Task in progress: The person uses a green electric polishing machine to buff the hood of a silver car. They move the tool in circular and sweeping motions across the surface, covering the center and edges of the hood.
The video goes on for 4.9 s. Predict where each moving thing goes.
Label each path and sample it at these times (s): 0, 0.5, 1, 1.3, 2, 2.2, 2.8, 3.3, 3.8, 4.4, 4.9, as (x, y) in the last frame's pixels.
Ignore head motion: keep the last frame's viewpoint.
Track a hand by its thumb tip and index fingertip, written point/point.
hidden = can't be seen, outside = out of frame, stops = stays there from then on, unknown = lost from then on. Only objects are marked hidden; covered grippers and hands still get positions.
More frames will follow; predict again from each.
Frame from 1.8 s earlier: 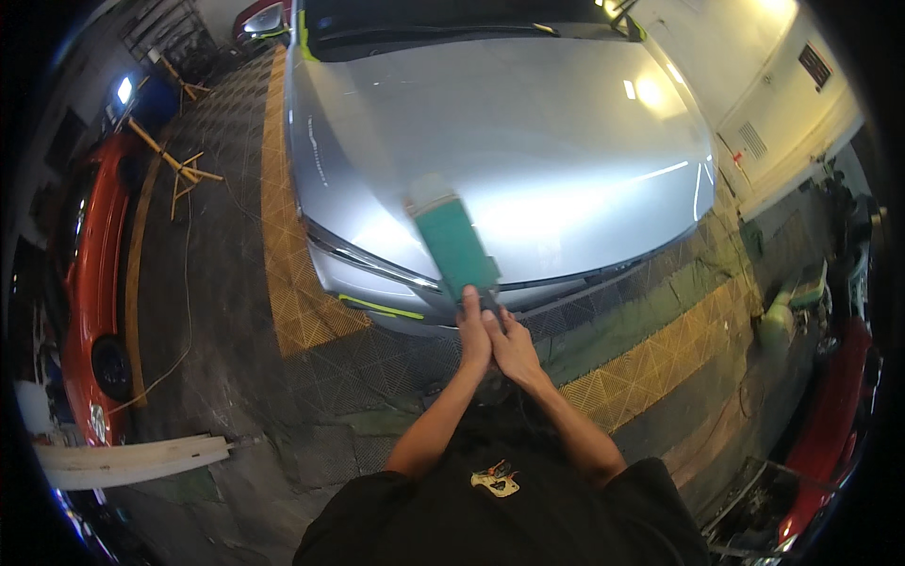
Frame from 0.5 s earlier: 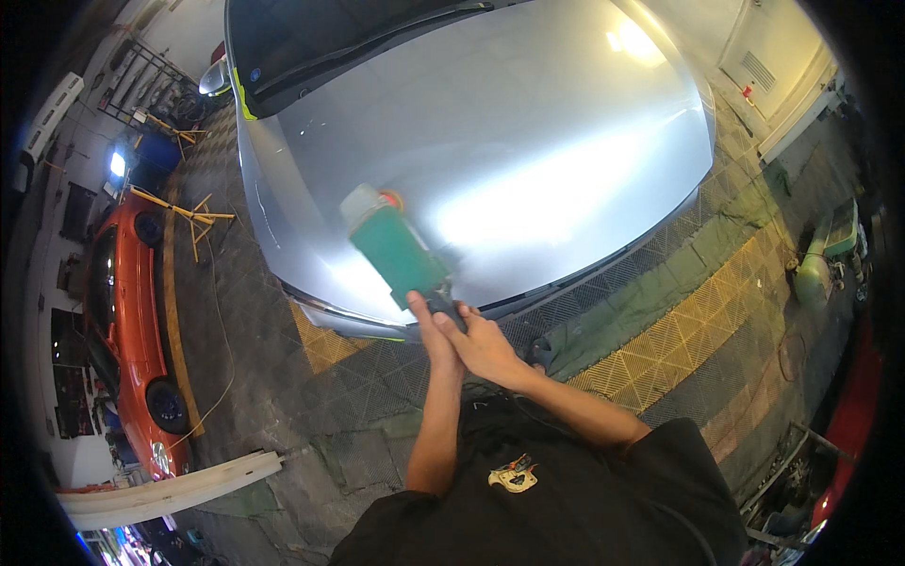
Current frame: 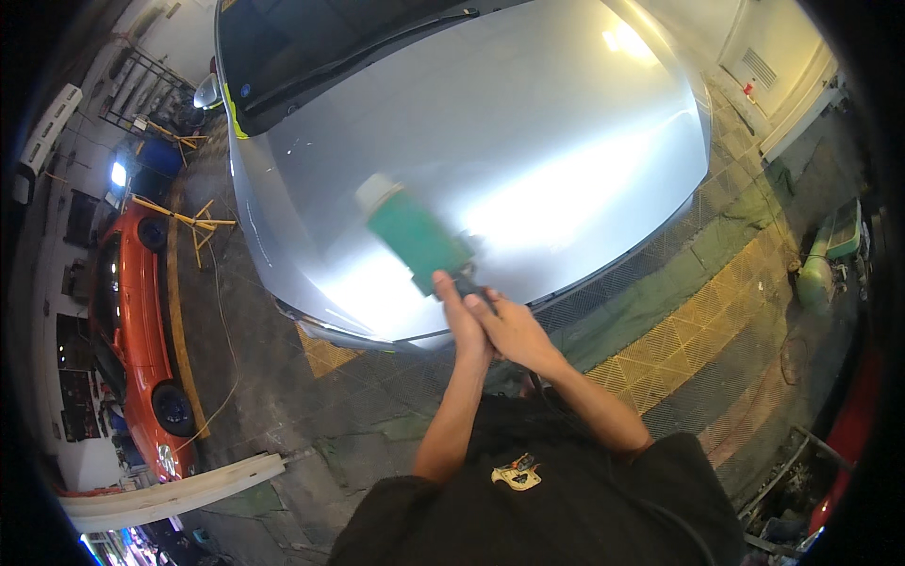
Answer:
green electric polisher: (423, 245) (541, 213) (444, 294) (434, 308) (387, 267) (438, 237) (534, 196) (397, 264) (598, 268) (584, 195) (616, 230)
left hand: (432, 278)/(471, 276) (528, 231)/(534, 240) (440, 298)/(428, 280) (413, 309)/(408, 291) (382, 264)/(379, 254) (437, 231)/(433, 223) (546, 212)/(527, 202) (409, 269)/(396, 256) (606, 294)/(579, 270) (598, 215)/(572, 208) (625, 263)/(595, 242)
right hand: (471, 297)/(482, 305) (562, 275)/(548, 310) (482, 360)/(497, 367) (470, 371)/(491, 371) (409, 321)/(447, 319) (463, 305)/(490, 313) (552, 273)/(546, 305) (427, 317)/(462, 304) (590, 344)/(577, 356) (595, 270)/(581, 297) (611, 309)/(590, 324)

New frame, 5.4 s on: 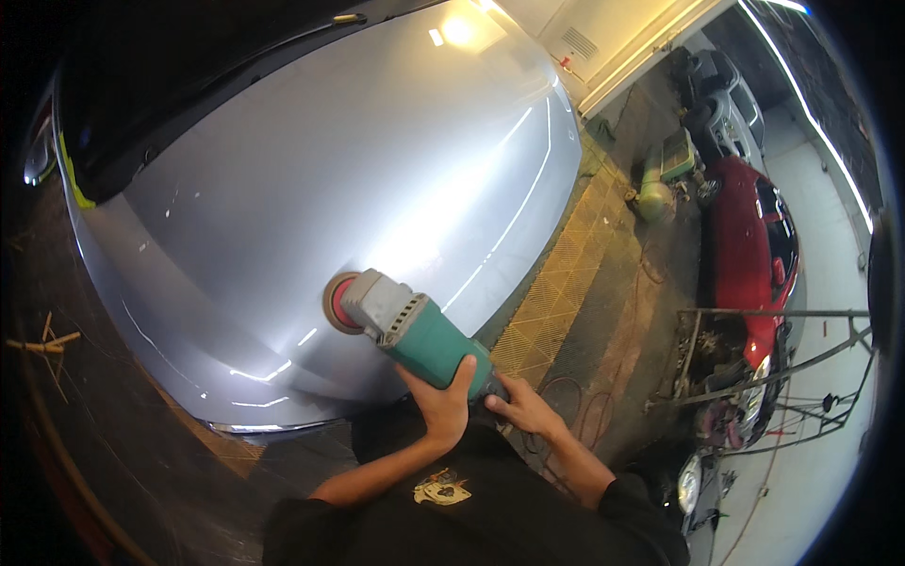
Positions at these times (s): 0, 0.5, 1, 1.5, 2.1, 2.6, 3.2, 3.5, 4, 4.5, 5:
green electric polisher: (438, 351) (519, 263) (518, 320) (404, 272) (434, 260) (462, 332) (298, 309) (237, 254) (281, 327) (199, 315) (110, 253)
left hand: (472, 358)/(418, 340) (539, 285)/(492, 268) (514, 351)/(497, 339) (395, 297)/(406, 301) (416, 279)/(436, 295) (450, 353)/(448, 345) (292, 335)/(313, 328) (240, 283)/(269, 280) (282, 369)/(305, 355) (194, 335)/(223, 324) (104, 262)/(124, 251)
right hand: (484, 398)/(486, 370) (531, 323)/(508, 347) (508, 372)/(475, 379) (384, 336)/(370, 356) (416, 327)/(415, 336) (440, 389)/(426, 380) (282, 376)/(274, 389) (222, 331)/(238, 363) (274, 407)/(286, 418) (203, 401)/(219, 425) (109, 323)/(144, 352)

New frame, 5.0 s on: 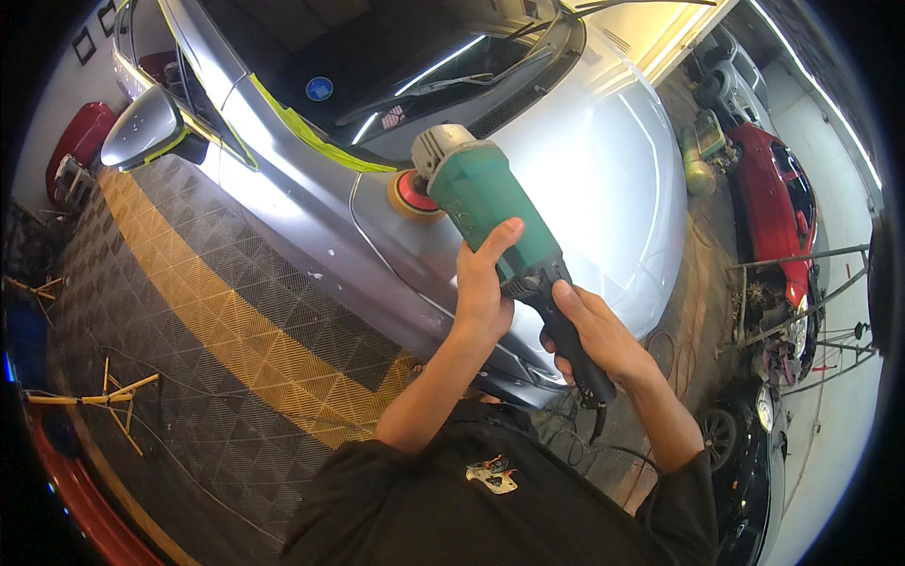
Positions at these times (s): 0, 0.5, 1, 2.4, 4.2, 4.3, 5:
green electric polisher: (495, 216) (497, 223) (600, 287) (574, 259) (630, 325) (645, 334) (557, 288)
left hand: (516, 222)/(515, 216) (511, 224)/(512, 219) (613, 303)/(607, 296) (590, 277)/(582, 267) (637, 337)/(631, 329) (653, 349)/(645, 343) (551, 292)/(544, 281)
right hand: (561, 278)/(544, 314) (559, 277)/(546, 319) (631, 353)/(604, 379) (615, 326)/(591, 352) (645, 383)/(616, 401) (655, 391)/(624, 408) (567, 393)/(536, 375)

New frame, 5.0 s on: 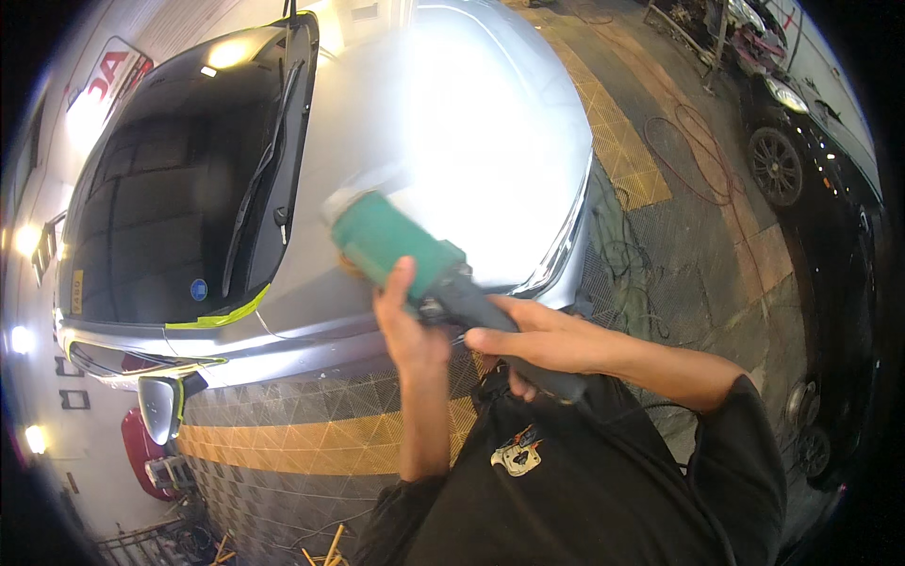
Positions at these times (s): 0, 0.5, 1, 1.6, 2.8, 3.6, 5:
green electric polisher: (400, 253) (424, 206) (575, 164) (335, 250) (594, 169) (597, 190) (518, 168)
left hand: (400, 260)/(409, 247) (409, 205)/(411, 198) (582, 163)/(567, 159) (307, 251)/(323, 234) (611, 182)/(583, 176) (619, 202)/(587, 191) (600, 207)/(597, 215)
right hand: (466, 336)/(470, 323) (517, 315)/(499, 260) (639, 293)/(631, 240) (431, 353)/(404, 281) (654, 291)/(644, 272) (621, 313)/(629, 310) (596, 272)/(594, 254)

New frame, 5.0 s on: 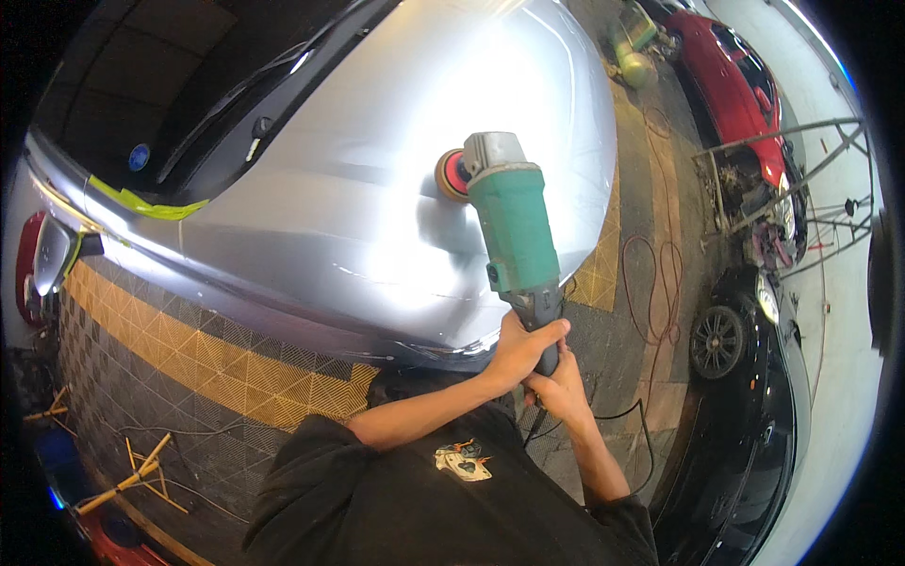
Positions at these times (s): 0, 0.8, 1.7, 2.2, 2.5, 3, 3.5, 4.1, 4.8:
green electric polisher: (515, 236) (413, 153) (373, 137) (326, 181) (350, 179) (405, 100) (425, 48) (379, 117) (368, 160)
left hand: (564, 323)/(556, 325) (492, 225)/(493, 236) (472, 199)/(475, 210) (448, 206)/(465, 239) (463, 214)/(471, 233) (486, 156)/(489, 170) (491, 94)/(491, 104) (470, 170)/(475, 183) (458, 216)/(465, 230)
right hand: (523, 372)/(530, 353) (474, 298)/(476, 286) (465, 277)/(470, 271) (475, 302)/(470, 294) (478, 294)/(467, 282) (480, 224)/(485, 229) (481, 157)/(483, 162) (473, 244)/(478, 245) (459, 287)/(464, 282)

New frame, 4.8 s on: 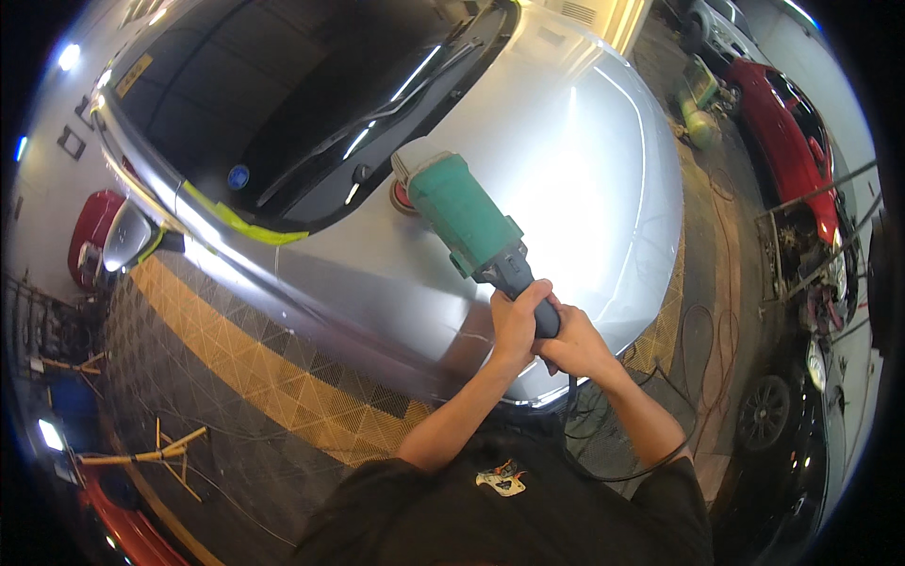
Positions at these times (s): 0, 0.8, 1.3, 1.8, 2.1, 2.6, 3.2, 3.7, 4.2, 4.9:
green electric polisher: (465, 221) (524, 197) (499, 239) (624, 298) (630, 290) (504, 243) (639, 287) (589, 245) (665, 303) (475, 221)
left hand: (541, 281)/(546, 294) (546, 209)/(508, 193) (518, 249)/(448, 226) (642, 325)/(579, 272) (645, 320)/(583, 265) (530, 262)/(445, 233) (655, 315)/(599, 256) (617, 283)/(530, 240) (681, 334)/(638, 274) (490, 243)/(444, 208)
right hand: (535, 345)/(539, 341) (563, 337)/(565, 333) (540, 371)/(548, 363) (610, 426)/(615, 428) (617, 425)/(622, 425) (564, 381)/(570, 376) (619, 415)/(624, 419) (617, 395)/(622, 389) (624, 425)/(628, 428) (478, 358)/(494, 334)

